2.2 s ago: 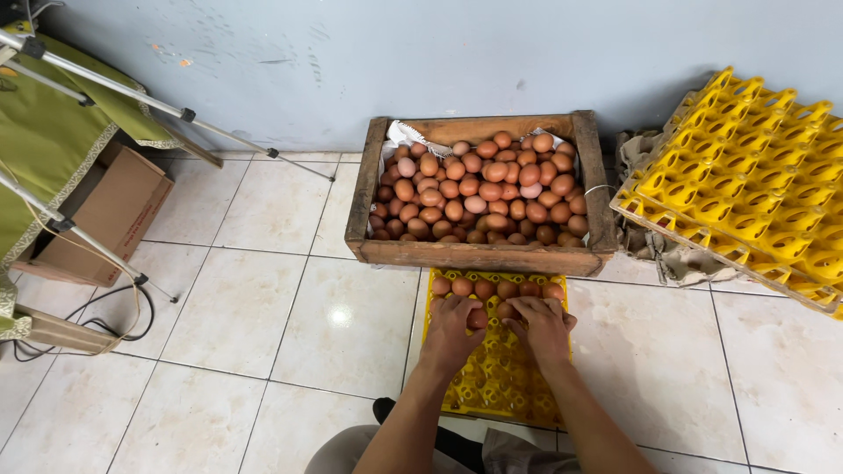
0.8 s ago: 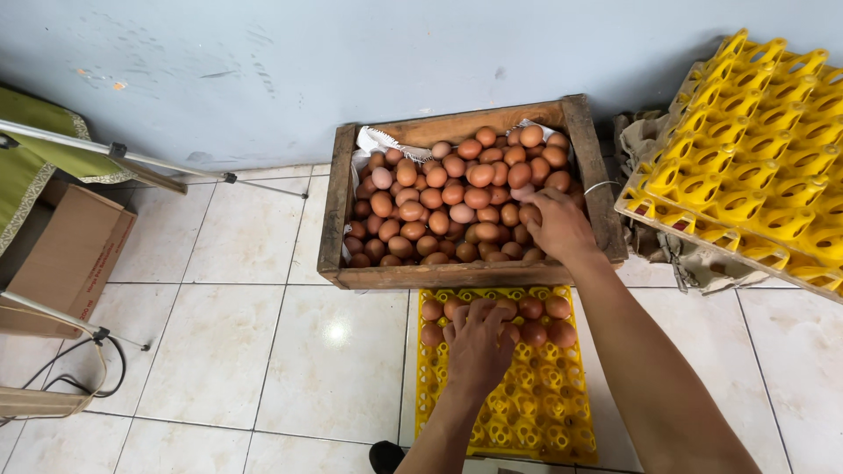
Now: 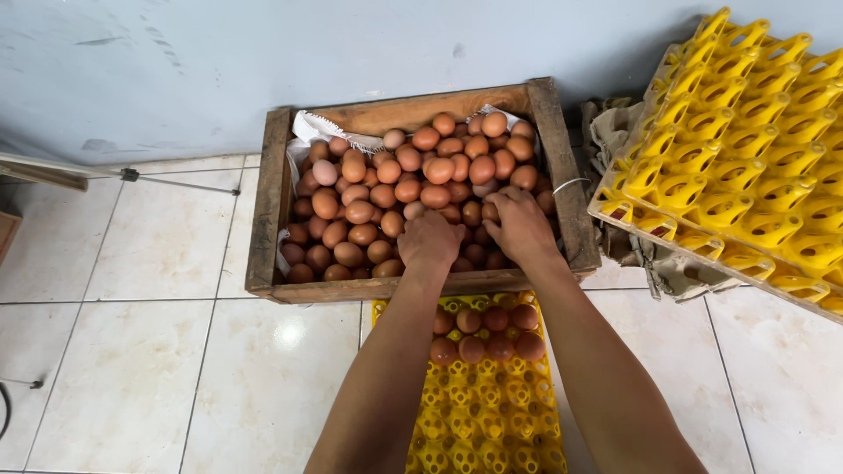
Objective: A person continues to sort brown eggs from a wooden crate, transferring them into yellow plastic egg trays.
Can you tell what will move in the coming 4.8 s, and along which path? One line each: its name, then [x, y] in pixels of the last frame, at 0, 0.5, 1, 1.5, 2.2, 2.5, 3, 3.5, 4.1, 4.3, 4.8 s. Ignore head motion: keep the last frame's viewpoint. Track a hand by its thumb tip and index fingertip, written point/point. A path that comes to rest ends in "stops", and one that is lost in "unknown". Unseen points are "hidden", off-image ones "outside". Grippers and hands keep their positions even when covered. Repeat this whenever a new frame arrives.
brown egg: hidden [435, 278] outside [377, 437] [391, 388] [392, 383] [383, 388] stops
brown egg: [491, 211] [501, 193] [548, 345] [538, 385] [535, 382] stops
brown egg: hidden hidden hidden hidden hidden hidden hidden hidden [352, 214] [345, 227] [379, 430]
brown egg: hidden hidden hidden hidden hidden hidden hidden hidden [524, 246] [529, 310] [514, 384]
left hand: [452, 230]/[440, 232] [439, 287]/[440, 258] outside/[389, 466] [385, 449]/[391, 426] [386, 394]/[391, 379] [388, 392]/[391, 378] [351, 305]/[355, 304] [336, 256]/[335, 244] [361, 221]/[342, 205] [357, 231]/[331, 222] [377, 426]/[389, 389]
right hand: [488, 223]/[488, 200] [489, 205]/[504, 176] [559, 354]/[567, 321] [535, 400]/[544, 371] [532, 394]/[534, 369] [535, 396]/[532, 366] [508, 247]/[497, 229] [513, 191]/[524, 180] [511, 261]/[528, 221] [524, 322]/[532, 285] [505, 397]/[508, 367]

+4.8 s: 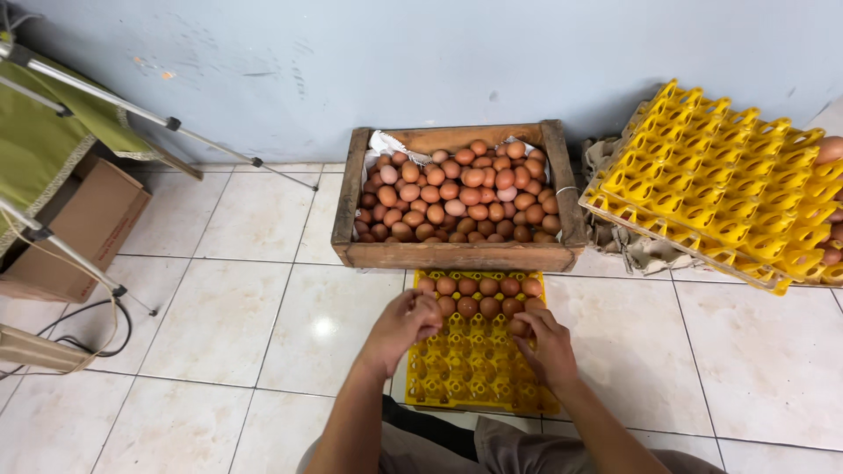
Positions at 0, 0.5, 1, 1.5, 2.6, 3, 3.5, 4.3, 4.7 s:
brown egg: [429, 311] [442, 328] [446, 325] hidden [441, 322] stops
brown egg: hidden hidden hidden hidden hidden hidden [423, 240] [470, 329] [470, 327]
brown egg: hidden hidden hidden hidden [526, 196] [537, 256] [494, 317] [487, 324] [487, 324]
left hand: [429, 307]/[435, 295] [449, 340]/[447, 318] [442, 327]/[445, 321] [443, 331]/[448, 314] [420, 225]/[417, 225] [426, 229]/[415, 226] [427, 243]/[426, 234] [465, 333]/[472, 317] [466, 335]/[467, 319]
right hand: [513, 337]/[517, 314] [509, 338]/[506, 319] [510, 339]/[507, 321] [517, 284]/[513, 270] [530, 208]/[528, 194] [551, 256]/[539, 263] [494, 326]/[500, 307] [521, 318]/[518, 303] [525, 299]/[518, 288]

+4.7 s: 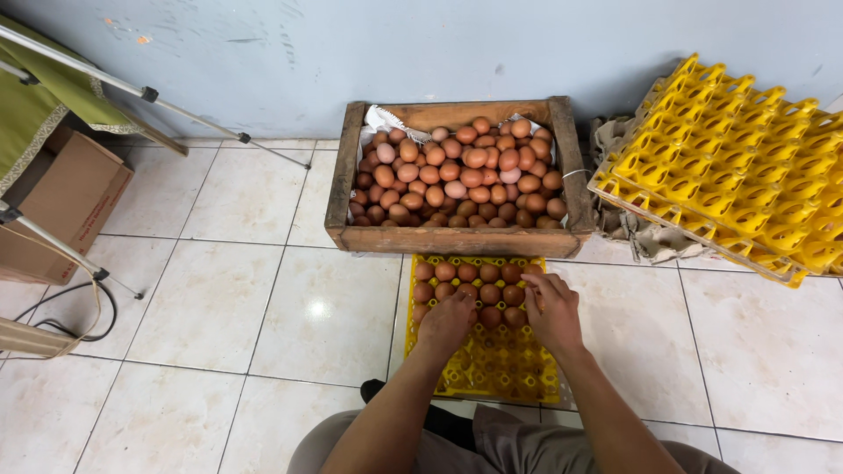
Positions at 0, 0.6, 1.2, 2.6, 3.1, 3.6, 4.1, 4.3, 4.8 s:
brown egg: hidden hidden [531, 189] [538, 334] stops
left hand: [467, 325]/[468, 308] [440, 282]/[443, 272] [406, 209]/[391, 204] [423, 343]/[422, 321] [417, 329]/[419, 319] [418, 334]/[414, 318] [455, 414]/[441, 409] [472, 421]/[449, 413] outside
right hand: [529, 289]/[522, 278] [534, 211]/[532, 195] [525, 197]/[532, 178] [539, 352]/[546, 324] [553, 374]/[558, 344] [522, 390]/[518, 367] [515, 415]/[521, 408] [532, 424]/[549, 432] outside

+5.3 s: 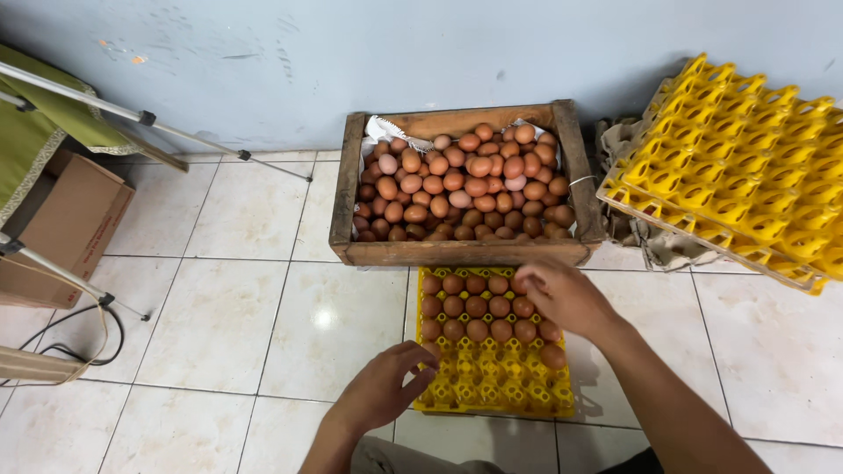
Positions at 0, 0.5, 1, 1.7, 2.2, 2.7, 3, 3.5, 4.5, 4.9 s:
brown egg: hidden hidden hidden [451, 276] [445, 352] [455, 349] stops
brown egg: hidden [478, 165] [490, 172] [529, 352] stops
brown egg: hidden hidden hidden hidden hidden hidden hidden hidden [528, 196] [565, 269]
left hand: [432, 373]/[440, 371] [403, 259]/[411, 257] [417, 221]/[415, 205] [458, 291]/[458, 266] [450, 368]/[442, 340] [452, 358]/[454, 340] [452, 362]/[453, 341] [447, 323]/[450, 317] [467, 206]/[467, 190] [481, 200]/[474, 178]
right hand: [526, 289]/[517, 282] [493, 178]/[477, 156] [491, 183]/[495, 162] [526, 364]/[529, 340] [523, 361]/[525, 340] [524, 358]/[524, 333] [522, 350]/[522, 333] [517, 235]/[512, 223] [518, 209]/[528, 183] [553, 281]/[565, 253]

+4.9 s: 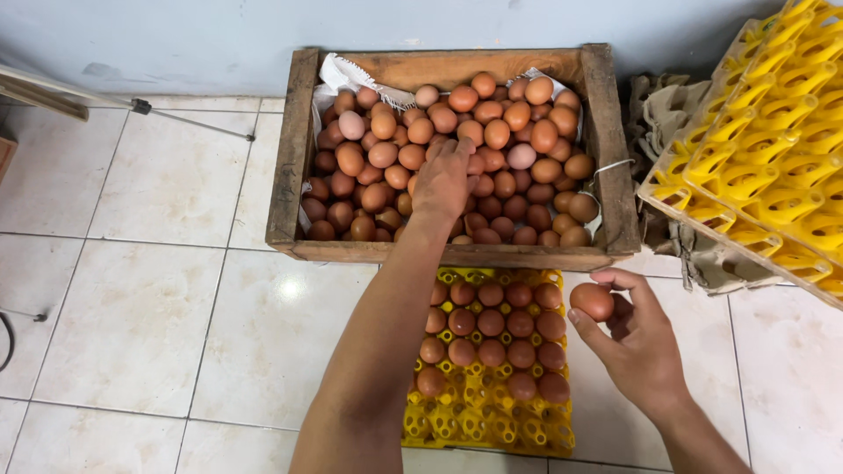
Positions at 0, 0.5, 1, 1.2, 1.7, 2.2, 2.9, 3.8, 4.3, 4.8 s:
brown egg: [472, 163] [432, 348] [450, 388] [453, 385] [461, 382] stops
brown egg: [591, 302] [509, 382] [494, 375] [492, 371] [493, 378] stops
brown egg: hidden hidden hidden hidden hidden hidden hidden [410, 156] [427, 307] [449, 447]
brown egg: hidden hidden hidden hidden hidden hidden [507, 182] [522, 225] [529, 384] [555, 409]
left hand: [476, 179]/[468, 148] [442, 366]/[430, 335] [456, 410]/[446, 374] [454, 405]/[454, 374] [465, 402]/[463, 371] [428, 370]/[438, 355] [396, 297]/[411, 287] [423, 198]/[419, 178] [435, 332]/[429, 294] [445, 459]/[450, 434]
right hand: [573, 315]/[593, 276] [501, 398]/[507, 366] [501, 388]/[492, 364] [496, 388]/[491, 362] [493, 394]/[495, 365] [515, 317]/[509, 296] [497, 197]/[509, 168] [517, 233]/[526, 205] [529, 395]/[538, 364] [556, 427]/[559, 401]

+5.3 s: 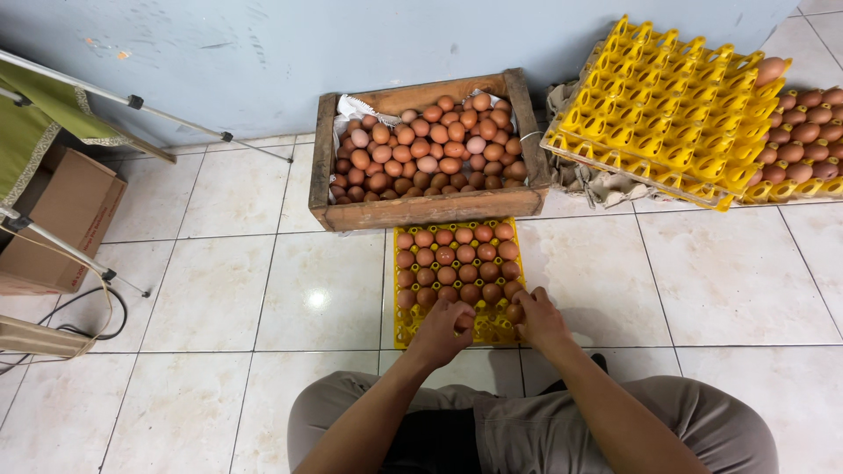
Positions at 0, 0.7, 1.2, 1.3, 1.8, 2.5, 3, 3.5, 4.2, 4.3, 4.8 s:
brown egg: [464, 321] [494, 313] stops
brown egg: hidden hidden hidden hidden hidden hidden hidden [390, 234] [440, 315] [443, 316] [450, 315]
brown egg: hidden hidden hidden hidden hidden hidden [473, 163] [487, 276] [470, 312] stops
left hand: [469, 329]/[471, 312] [495, 324]/[494, 306] [498, 311]/[492, 297] [481, 296]/[475, 293] [384, 237]/[391, 232] [376, 181]/[370, 178] [379, 181]/[368, 170] [398, 246]/[391, 221] [442, 324]/[440, 305] [443, 326]/[443, 306] [448, 324]/[450, 304]
right hand: [519, 327]/[516, 304] [538, 288]/[546, 269] [516, 272]/[516, 260] [509, 255]/[505, 246] [474, 176]/[470, 170] [473, 177]/[476, 171] [473, 171]/[471, 153] [493, 276]/[487, 264] [468, 323]/[469, 307] [469, 324]/[469, 305] [490, 290]/[494, 280]

